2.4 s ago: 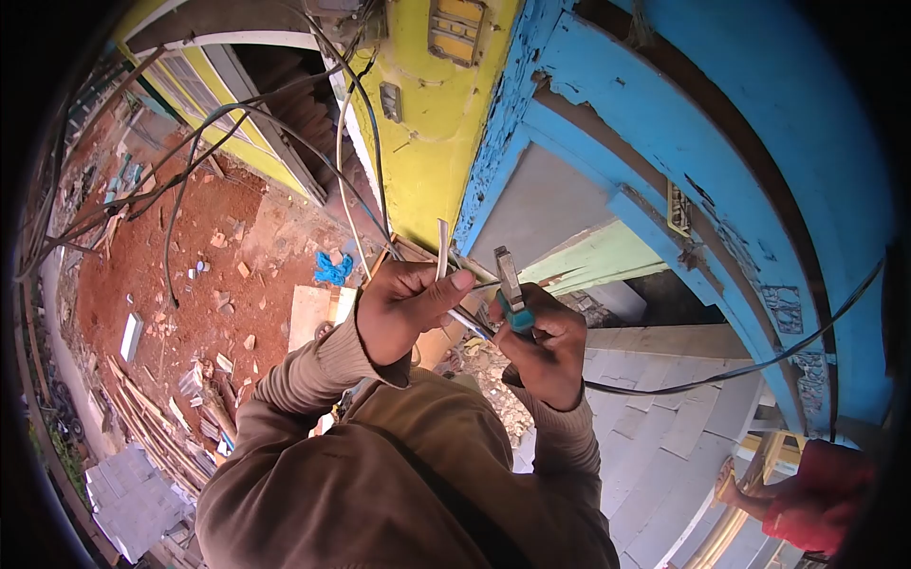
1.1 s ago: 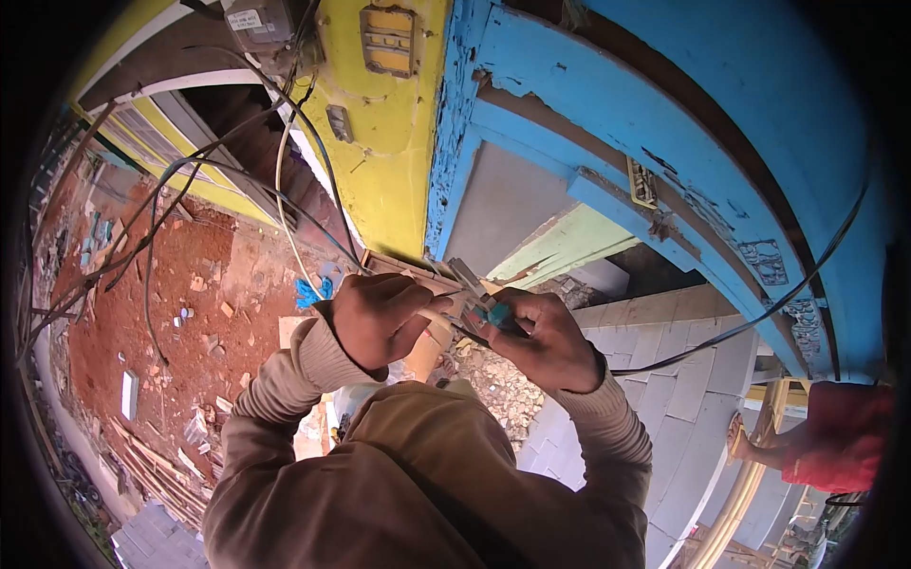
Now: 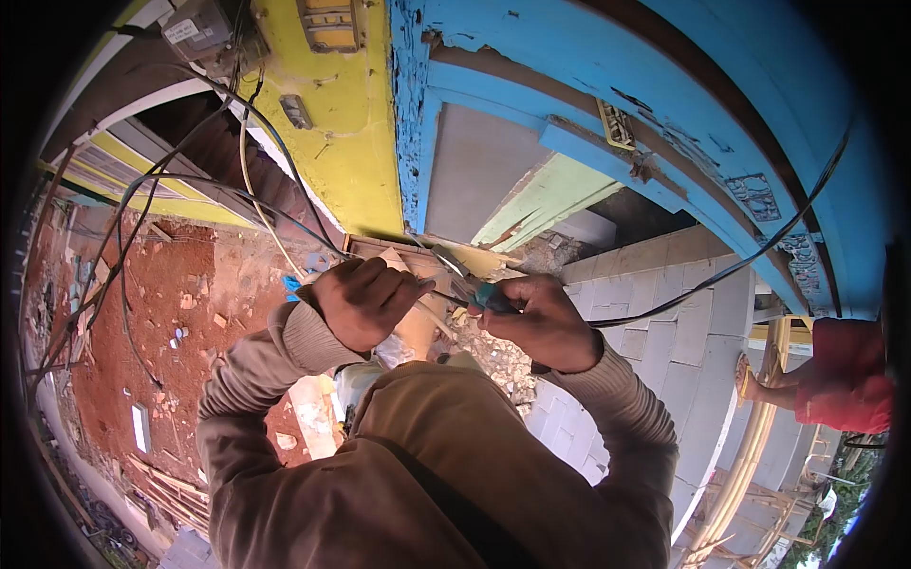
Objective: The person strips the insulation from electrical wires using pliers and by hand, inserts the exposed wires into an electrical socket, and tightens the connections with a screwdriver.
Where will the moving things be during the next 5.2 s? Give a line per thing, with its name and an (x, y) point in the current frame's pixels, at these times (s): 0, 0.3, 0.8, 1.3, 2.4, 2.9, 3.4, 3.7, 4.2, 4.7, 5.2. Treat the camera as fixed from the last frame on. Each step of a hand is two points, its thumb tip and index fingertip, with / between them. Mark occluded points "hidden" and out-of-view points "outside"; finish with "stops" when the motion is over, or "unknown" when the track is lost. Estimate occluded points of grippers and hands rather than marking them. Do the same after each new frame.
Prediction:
teal-handled pliers: (478, 289) (658, 242) (522, 260) (478, 270) (452, 289) (451, 293) (450, 293) (451, 290) (496, 266) (473, 361) (463, 365)
white electrical cable with stripped wires: (295, 267) (278, 266) (322, 235) (319, 266) (311, 300) (311, 299) (312, 299) (315, 299) (318, 276) (332, 244) (339, 251)
left hand: (407, 298)/(421, 280) (367, 287)/(379, 277) (379, 273)/(378, 288) (385, 279)/(393, 306) (406, 299)/(404, 330) (407, 299)/(405, 332) (407, 304)/(395, 332) (410, 296)/(408, 325) (393, 287)/(400, 309) (407, 288)/(404, 284) (418, 291)/(416, 289)
right hand: (484, 321)/(492, 325) (649, 270)/(642, 251) (526, 311)/(510, 286) (491, 316)/(480, 300) (466, 315)/(455, 292) (465, 314)/(459, 299) (447, 308)/(452, 280) (434, 304)/(453, 280) (483, 276)/(471, 271) (461, 373)/(466, 383) (451, 386)/(452, 379)

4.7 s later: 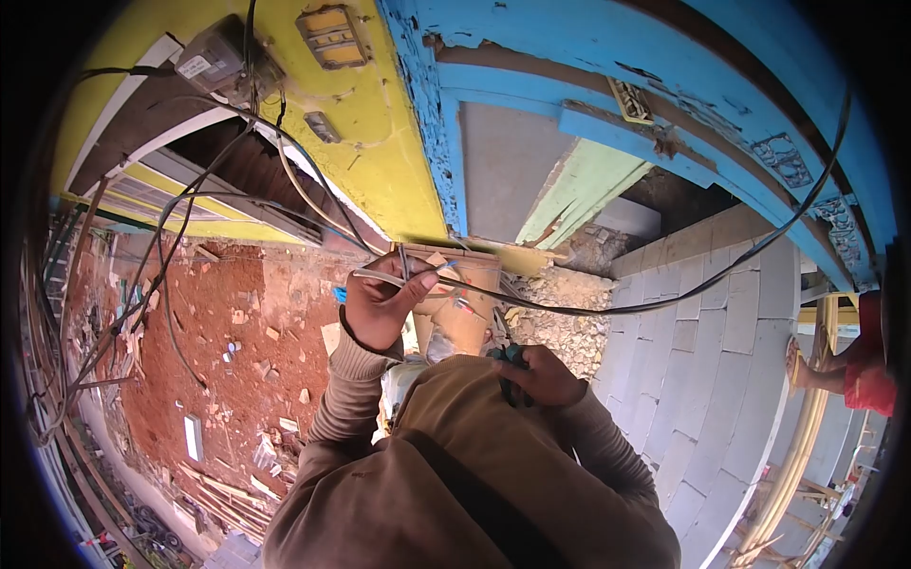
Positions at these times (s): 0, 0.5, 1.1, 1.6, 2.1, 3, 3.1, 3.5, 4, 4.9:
teal-handled pliers: (508, 351) (499, 356) (492, 360) (504, 377) (498, 325) (548, 97) (541, 84) (532, 66) (550, 76) (550, 76)
white electrical cable with stripped wires: (356, 240) (363, 247) (386, 263) (383, 274) (402, 279) (373, 272) (369, 268) (367, 265) (361, 257) (380, 243)
left hand: (431, 278)/(429, 275) (442, 279)/(441, 279) (440, 294)/(433, 305) (435, 303)/(436, 303) (448, 309)/(446, 310) (431, 295)/(421, 296) (424, 297)/(419, 292) (413, 291)/(424, 282) (393, 276)/(403, 275) (403, 261)/(418, 259)
right hand: (498, 365)/(505, 376) (489, 379)/(492, 373) (487, 390)/(489, 383) (510, 401)/(491, 388) (509, 358)/(488, 336) (542, 120)/(565, 102) (534, 102)/(555, 84) (522, 77)/(540, 76) (529, 147)/(532, 145) (447, 251)/(434, 249)

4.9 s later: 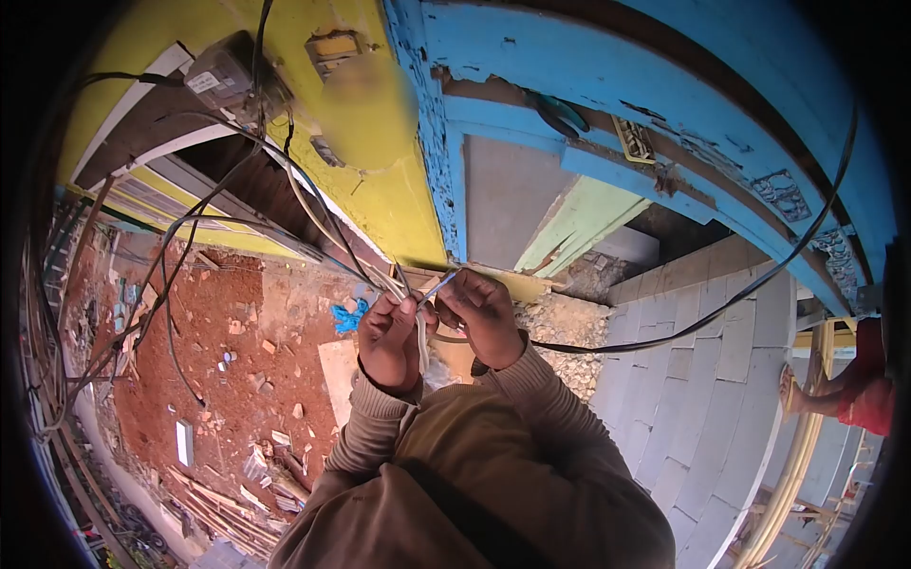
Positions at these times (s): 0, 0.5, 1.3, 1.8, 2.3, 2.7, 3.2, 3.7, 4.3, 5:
white electrical cable with stripped wires: (382, 283) (380, 274) (374, 267) (381, 274) (389, 286) (389, 288) (395, 290) (395, 286) (407, 303) (400, 318)
left hand: (404, 302)/(418, 300) (409, 298)/(421, 292) (425, 287)/(430, 282) (438, 296)/(443, 298) (435, 290)/(435, 299) (435, 293)/(435, 296) (441, 297)/(445, 299) (434, 290)/(446, 304) (471, 307)/(476, 303) (486, 305)/(493, 307)
right hand: (446, 293)/(434, 291) (439, 295)/(434, 293) (452, 291)/(445, 280) (458, 291)/(453, 294) (472, 288)/(467, 298) (461, 289)/(454, 287) (459, 297)/(462, 290) (470, 299)/(475, 287) (479, 293)/(482, 287) (484, 315)/(494, 318)

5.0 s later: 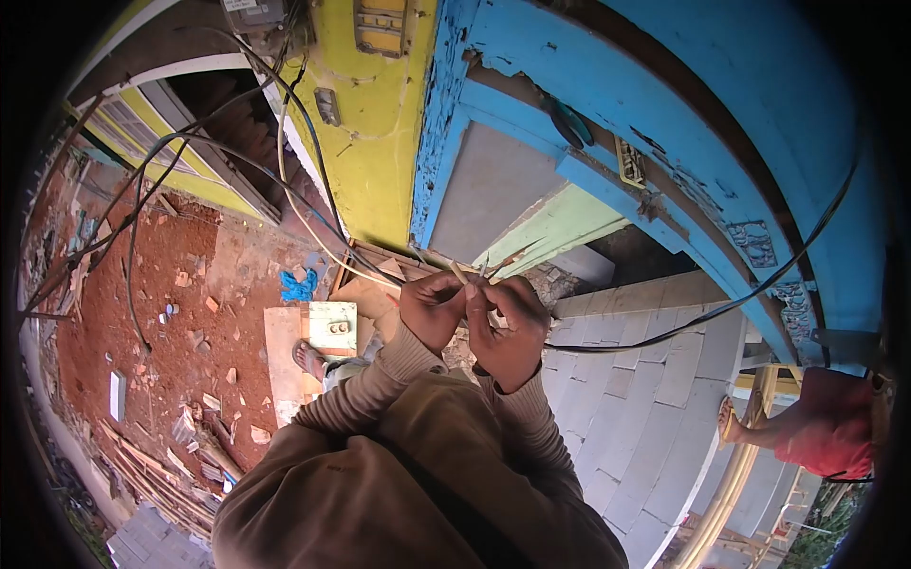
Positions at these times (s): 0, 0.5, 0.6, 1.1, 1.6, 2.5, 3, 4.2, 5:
beige electrical socket: (631, 162) (631, 162) (631, 162) (631, 162) (631, 162) (631, 162) (631, 162) (639, 210) (540, 260)
white electrical cable with stripped wires: (384, 282) (382, 274) (382, 275) (381, 275) (384, 280) (384, 274) (388, 270) (373, 233) (360, 234)
left hand: (471, 283)/(478, 287) (467, 280)/(471, 282) (466, 280)/(470, 278) (466, 294)/(469, 281) (469, 294)/(468, 282) (474, 300)/(474, 287) (473, 285)/(471, 277) (409, 268)/(404, 266) (379, 286)/(377, 279)
right hand: (473, 292)/(484, 295) (487, 283)/(494, 268) (484, 278)/(491, 265) (480, 281)/(484, 277) (485, 289)/(490, 283) (492, 293)/(494, 281) (489, 289)/(500, 291) (630, 229)/(657, 227) (545, 302)/(584, 262)

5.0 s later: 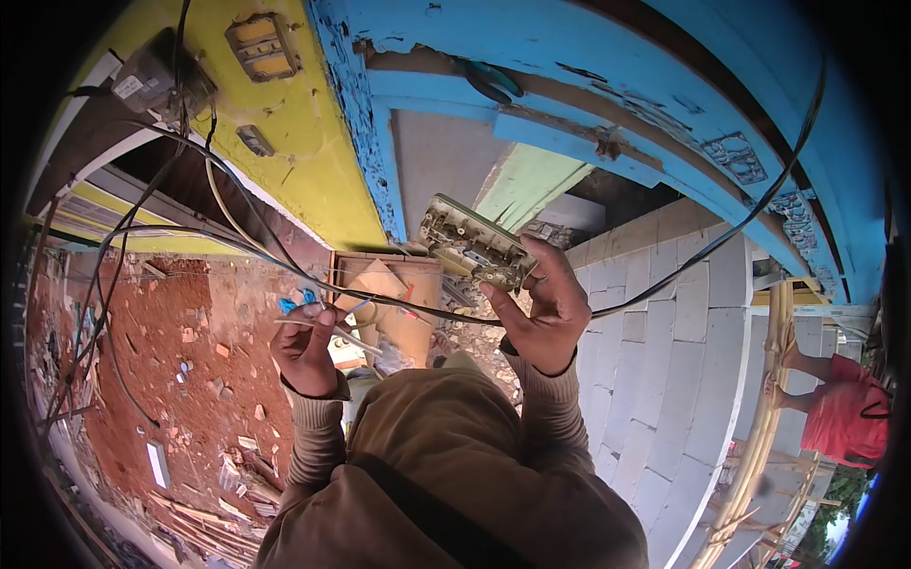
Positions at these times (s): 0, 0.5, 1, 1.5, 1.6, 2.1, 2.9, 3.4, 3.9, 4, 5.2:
beige electrical socket: (477, 245) (439, 279) (420, 285) (419, 286) (420, 287) (407, 293) (400, 290) (405, 289) (412, 293) (411, 293) (405, 303)
left hand: (325, 315)/(321, 308) (325, 315)/(321, 308) (323, 320)/(308, 312) (322, 301)/(306, 293) (319, 297)/(301, 287) (315, 289)/(295, 274) (322, 295)/(304, 277) (318, 294)/(304, 282) (318, 303)/(306, 284) (318, 305)/(305, 287) (316, 299)/(311, 280)
right hand: (494, 289)/(523, 235) (474, 310)/(496, 268) (454, 319)/(476, 270) (450, 323)/(474, 270) (447, 326)/(473, 267) (436, 335)/(458, 271) (425, 335)/(455, 263) (435, 338)/(458, 255) (441, 338)/(461, 258) (441, 339)/(461, 259) (431, 347)/(451, 272)

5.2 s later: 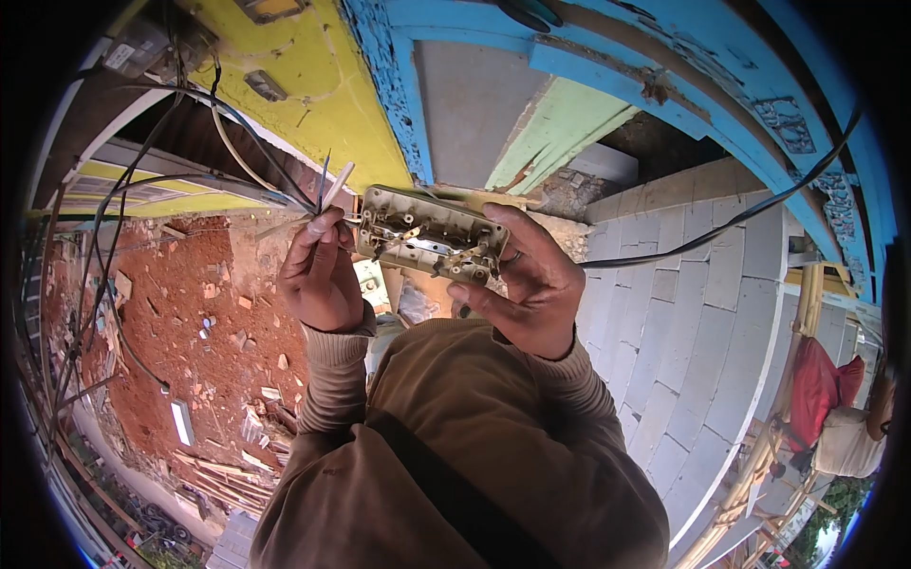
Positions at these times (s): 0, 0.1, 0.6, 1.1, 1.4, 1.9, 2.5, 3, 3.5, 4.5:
beige electrical socket: (431, 238) (429, 236) (402, 254) (384, 257) (379, 258) (375, 263) (369, 255) (368, 250) (382, 263) (400, 280)
white electrical cable with stripped wires: (295, 201) (293, 200) (287, 214) (280, 214) (283, 213) (290, 211) (284, 208) (281, 201) (291, 206) (305, 213)
left hand: (328, 239)/(321, 218) (343, 253)/(326, 210) (411, 305)/(358, 193) (394, 317)/(363, 217) (384, 310)/(351, 219) (387, 317)/(346, 226) (384, 306)/(340, 219) (382, 301)/(338, 217) (391, 319)/(360, 227) (414, 327)/(387, 246)
right hand: (461, 293)/(488, 204) (458, 292)/(485, 202) (436, 308)/(456, 214) (426, 303)/(447, 211) (439, 286)/(452, 240) (445, 269)/(451, 250) (457, 267)/(460, 254) (464, 268)/(474, 246) (484, 212)/(481, 200) (499, 245)/(496, 232)

